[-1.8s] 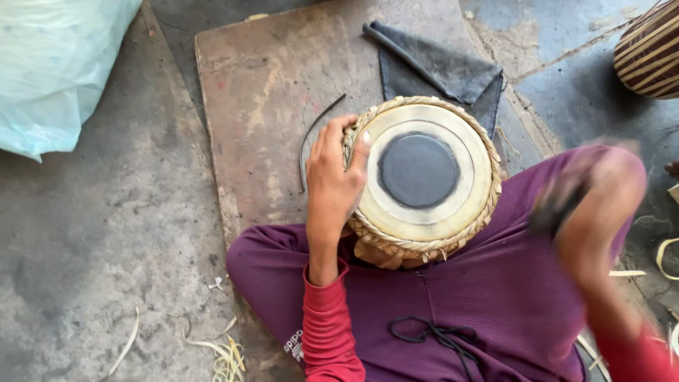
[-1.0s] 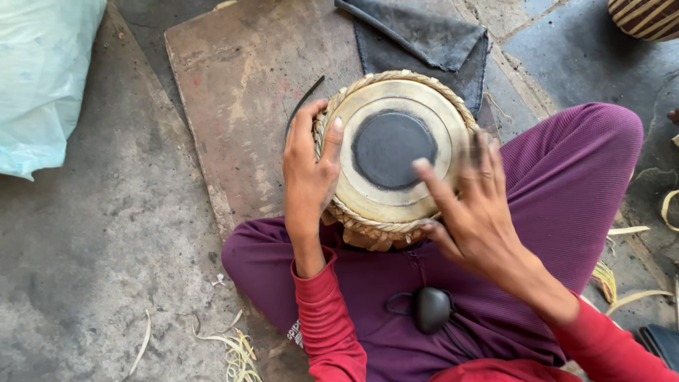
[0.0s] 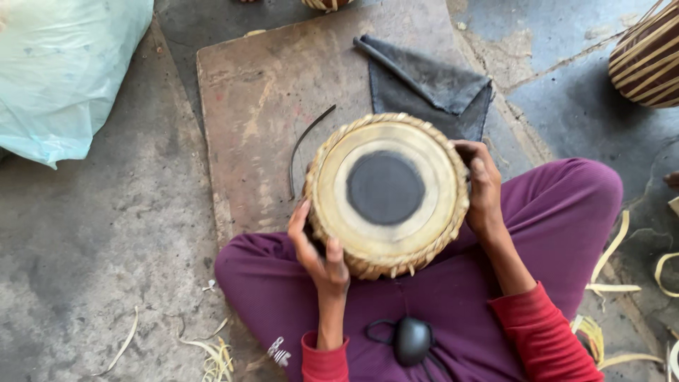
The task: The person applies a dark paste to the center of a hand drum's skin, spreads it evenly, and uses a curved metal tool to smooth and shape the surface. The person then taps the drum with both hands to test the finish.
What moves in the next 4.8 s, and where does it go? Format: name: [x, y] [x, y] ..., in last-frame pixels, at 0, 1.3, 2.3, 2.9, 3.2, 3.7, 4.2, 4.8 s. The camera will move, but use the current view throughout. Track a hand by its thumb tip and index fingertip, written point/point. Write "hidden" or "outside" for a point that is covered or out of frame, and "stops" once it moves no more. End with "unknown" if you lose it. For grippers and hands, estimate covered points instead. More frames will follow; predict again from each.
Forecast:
small wooden tabla drum: [386, 193] [587, 2] outside outside outside stops
left hand: [332, 232]/[302, 195] outside [591, 51]/[651, 9] [577, 40]/outside [550, 3]/outside outside outside outside
right hand: [479, 152]/[455, 140] [586, 121]/[577, 104] [570, 36]/[551, 24] [552, 24]/[529, 13] [528, 51]/[515, 51] [545, 55]/[533, 56] [535, 64]/[518, 68] [499, 44]/[475, 66]

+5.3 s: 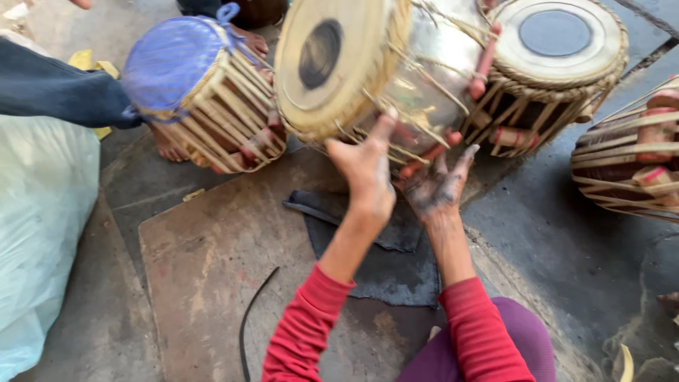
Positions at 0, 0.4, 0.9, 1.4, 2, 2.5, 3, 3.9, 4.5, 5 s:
large metal tabla drum: [382, 76] [380, 111] [300, 251] [248, 343] [256, 351] [248, 351] [261, 340] stops
dark grey cloth: [380, 255] [380, 255] [380, 255] [380, 255] [364, 219] [359, 231] stops
left hand: [391, 109]/[349, 97] [462, 160]/[391, 142] [326, 370]/[327, 378] outside outside outside outside outside outside outside
right hand: [477, 148]/[434, 136] [487, 168]/[448, 152] [408, 290]/[356, 290] [388, 321]/[352, 331] [391, 193]/[392, 180] [399, 188]/[381, 165] [407, 179]/[397, 174] [401, 187]/[392, 186] [405, 181]/[395, 172] [407, 180]/[397, 174]

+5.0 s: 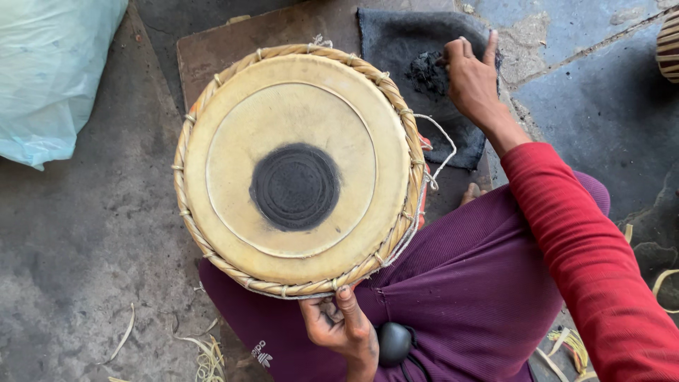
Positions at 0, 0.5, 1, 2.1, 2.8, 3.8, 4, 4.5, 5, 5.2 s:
large metal tabla drum: [300, 171] [302, 169] [300, 168] [304, 173] [315, 194] [317, 195] [316, 196] [313, 195] [312, 191] [311, 189]
left hand: [340, 289]/[329, 281] [341, 284]/[330, 277] [340, 284]/[328, 275] [379, 279]/[369, 265] [181, 321]/[180, 311] [228, 226]/[200, 219] [228, 226]/[200, 216] [223, 227]/[196, 218] stops
right hand: [457, 68]/[449, 58] [461, 65]/[457, 49] [453, 65]/[451, 53] [459, 51]/[467, 41] [468, 57]/[468, 44] [463, 58]/[467, 49] [458, 62]/[459, 50] [443, 71]/[442, 67] [458, 61]/[459, 50] [461, 60]/[463, 50]

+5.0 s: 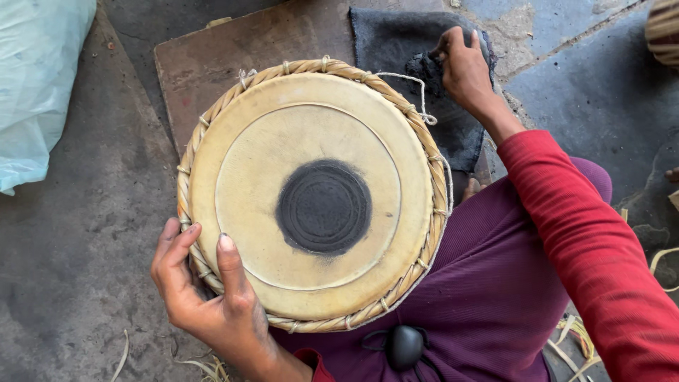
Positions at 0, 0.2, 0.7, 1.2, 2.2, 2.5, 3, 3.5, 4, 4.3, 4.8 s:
large metal tabla drum: [313, 195] [312, 194] [313, 196] [310, 197] [354, 182] [376, 183] [376, 194] [384, 195] stops
left hand: [225, 239]/[199, 235] [226, 237]/[197, 232] [228, 239]/[200, 235] [225, 242]/[196, 237] [317, 310]/[268, 286] [378, 325]/[318, 317] [265, 163]/[235, 121] [293, 165]/[264, 123] stops
right hand: [446, 54]/[447, 43] [449, 53]/[451, 42] [444, 66]/[428, 53] [448, 69]/[439, 63] [502, 7]/outside [463, 153]/[449, 136] [414, 205]/[407, 196] [430, 212]/[406, 206] [430, 197]/[420, 195] [429, 196]/[416, 196] [429, 203]/[421, 202]

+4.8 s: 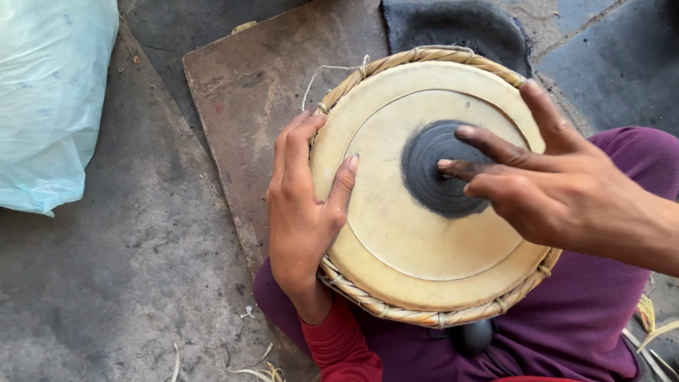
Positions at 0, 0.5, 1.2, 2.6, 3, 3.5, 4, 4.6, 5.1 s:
large metal tabla drum: [435, 187] [437, 186] [459, 182] [449, 181] stops
left hand: [351, 156]/[320, 116] [348, 155]/[317, 113] [367, 169]/[324, 117] [373, 169]/[354, 136] [371, 167]/[352, 134] [373, 171]/[358, 140] [371, 170]/[355, 145] [369, 168]/[355, 145] [369, 166]/[340, 145]
right hand: [497, 183]/[491, 182] [530, 196]/[576, 166] [596, 119]/[592, 92] [510, 206]/[486, 189] [508, 197]/[475, 182] [496, 203]/[464, 188] [504, 197]/[481, 183] [499, 198]/[476, 191] [486, 199]/[466, 184]

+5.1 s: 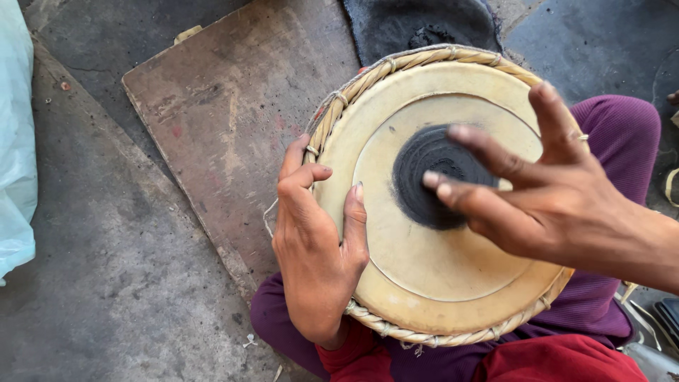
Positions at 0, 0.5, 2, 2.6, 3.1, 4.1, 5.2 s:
large metal tabla drum: [443, 195] [444, 194] [444, 194] [441, 198] [438, 179] [443, 175] [443, 174]
left hand: [355, 188]/[320, 172] [354, 189]/[326, 172] [355, 194]/[335, 178] [341, 199]/[316, 186] [315, 180]/[270, 151] [361, 182]/[311, 162] [362, 186]/[316, 166]
right hand: [477, 202]/[456, 190] [478, 204]/[460, 193] [492, 208]/[474, 200] [517, 271]/[519, 231] [494, 172]/[468, 148] [482, 206]/[451, 189] [484, 222]/[453, 211]

